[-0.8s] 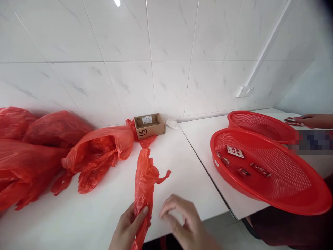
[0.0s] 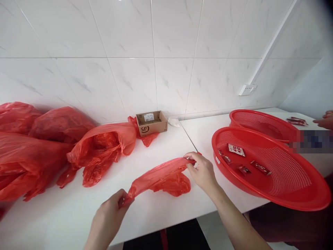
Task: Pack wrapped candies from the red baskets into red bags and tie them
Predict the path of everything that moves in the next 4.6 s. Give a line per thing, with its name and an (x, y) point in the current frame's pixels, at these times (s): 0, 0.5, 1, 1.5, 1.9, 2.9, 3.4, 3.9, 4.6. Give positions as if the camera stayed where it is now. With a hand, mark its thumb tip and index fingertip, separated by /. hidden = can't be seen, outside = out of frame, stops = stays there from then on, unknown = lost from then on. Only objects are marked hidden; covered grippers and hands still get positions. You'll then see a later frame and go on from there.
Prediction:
red plastic bag: (164, 178) (156, 177) (164, 177) (165, 182) (155, 159) hidden hidden hidden (170, 205)
red plastic basket: (271, 168) (271, 168) (271, 168) (271, 168) (271, 168) (251, 163) (236, 158) stops
bunch of small red wrapped candies: (225, 157) (225, 157) (225, 157) (225, 157) (225, 157) (225, 157) (207, 147) (208, 145) (175, 175)
left hand: (133, 200)/(128, 207) (153, 186)/(143, 178) (132, 192)/(128, 183) (142, 180)/(145, 178) (122, 171)/(127, 169) unknown
right hand: (188, 165)/(182, 161) (170, 177)/(169, 178) (191, 155)/(195, 153) (184, 171)/(181, 167) (190, 157)/(188, 145) (219, 175)/(217, 167) (210, 152)/(207, 140) (205, 149)/(204, 147) (174, 184)/(172, 181)

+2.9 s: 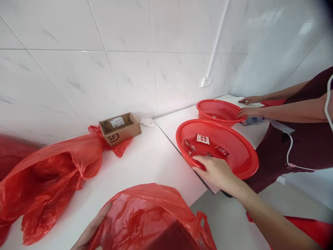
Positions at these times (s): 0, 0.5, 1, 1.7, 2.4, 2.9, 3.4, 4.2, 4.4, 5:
red plastic basket: (216, 149) (207, 147) stops
bunch of small red wrapped candies: (189, 147) (181, 143) (180, 143) (142, 194) (139, 208) stops
pair of dark red wrapped candies: (216, 153) (216, 153) (216, 153) (216, 153) hidden hidden (199, 157) (147, 216) stops
red and white candy packet: (203, 140) (203, 140) (203, 140) (203, 140) (203, 140) (203, 140) (203, 140) (203, 140) (197, 141) (188, 142)
right hand: (195, 167)/(192, 160) (184, 148)/(181, 135) (180, 145)/(178, 144) (151, 197)/(149, 194) (176, 152)/(170, 147) unknown

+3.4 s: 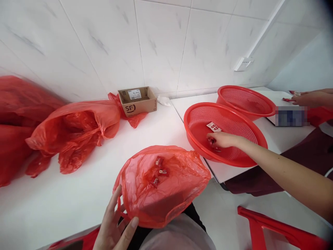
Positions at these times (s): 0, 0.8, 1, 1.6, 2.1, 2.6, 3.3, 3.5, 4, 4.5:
red plastic bag: (160, 185) (158, 186) (160, 187) (161, 186) (146, 189) (136, 195) (113, 193) (123, 181) (102, 202) (96, 186)
pair of dark red wrapped candies: (214, 144) (158, 179) (158, 179) (158, 179) (158, 179) (158, 179) hidden hidden hidden hidden
red and white candy packet: (214, 128) (214, 128) (212, 127) (206, 126) (167, 165) (167, 165) hidden hidden hidden hidden
right hand: (214, 145)/(211, 143) (171, 154)/(163, 143) (194, 125)/(191, 118) (204, 129)/(203, 126) (180, 156)/(168, 149) (191, 140)/(181, 131) (185, 102)/(170, 86) (180, 90)/(165, 76) unknown

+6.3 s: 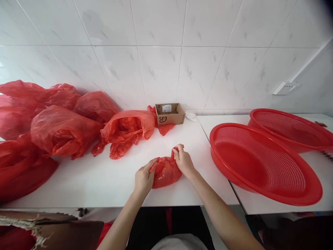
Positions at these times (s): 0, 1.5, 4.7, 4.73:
right hand: (174, 150)/(173, 152) (174, 157)/(175, 162) (154, 196)/(151, 199) (155, 197)/(151, 199)

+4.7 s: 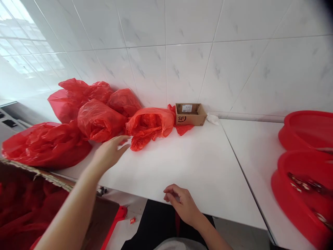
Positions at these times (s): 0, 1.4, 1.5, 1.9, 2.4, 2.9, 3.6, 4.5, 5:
red plastic bag: (141, 141) (174, 194) (179, 187) (184, 179) (181, 184) (186, 184) (179, 174) (192, 177) (188, 173)
left hand: (134, 142)/(134, 135) (168, 166)/(171, 162) (158, 161)/(162, 158) (139, 164)/(145, 167) (186, 180)/(184, 173) (184, 171)/(191, 171) (155, 164)/(157, 165) (177, 180)/(170, 183) (168, 162)/(170, 169)
right hand: (168, 194)/(164, 195) (186, 183)/(184, 182) (199, 178)/(196, 180) (225, 167)/(220, 171) (219, 156)/(213, 160) (186, 182)/(190, 181) (220, 164)/(221, 169) (228, 161)/(226, 162) (199, 183)/(194, 183)

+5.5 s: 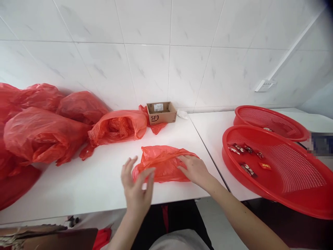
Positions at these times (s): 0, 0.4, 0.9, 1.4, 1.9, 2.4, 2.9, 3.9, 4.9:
red plastic bag: (164, 165) (165, 163) (171, 172) (168, 176) (176, 202) (176, 190) (162, 175) (162, 172) (162, 172)
red plastic basket: (279, 171) (279, 171) (279, 171) (279, 171) (226, 144) (222, 145) stops
handful of red and silver wrapped candies: (243, 149) (243, 149) (243, 149) (243, 149) (243, 149) (213, 138) (210, 127) (172, 164) (159, 168)
left hand: (148, 171)/(149, 165) (141, 156)/(148, 150) (150, 180)/(163, 168) (149, 187)/(151, 168) (149, 199)/(153, 191) (154, 189)/(157, 178) (143, 181)/(144, 172) (148, 177)/(142, 163) (149, 177)/(142, 162)
right hand: (180, 166)/(174, 158) (187, 184)/(175, 175) (183, 170)/(173, 156) (237, 174)/(235, 154) (191, 145)/(188, 136) (208, 139)/(209, 136) (210, 128)/(208, 131) (173, 168)/(173, 152) (171, 170)/(163, 159)

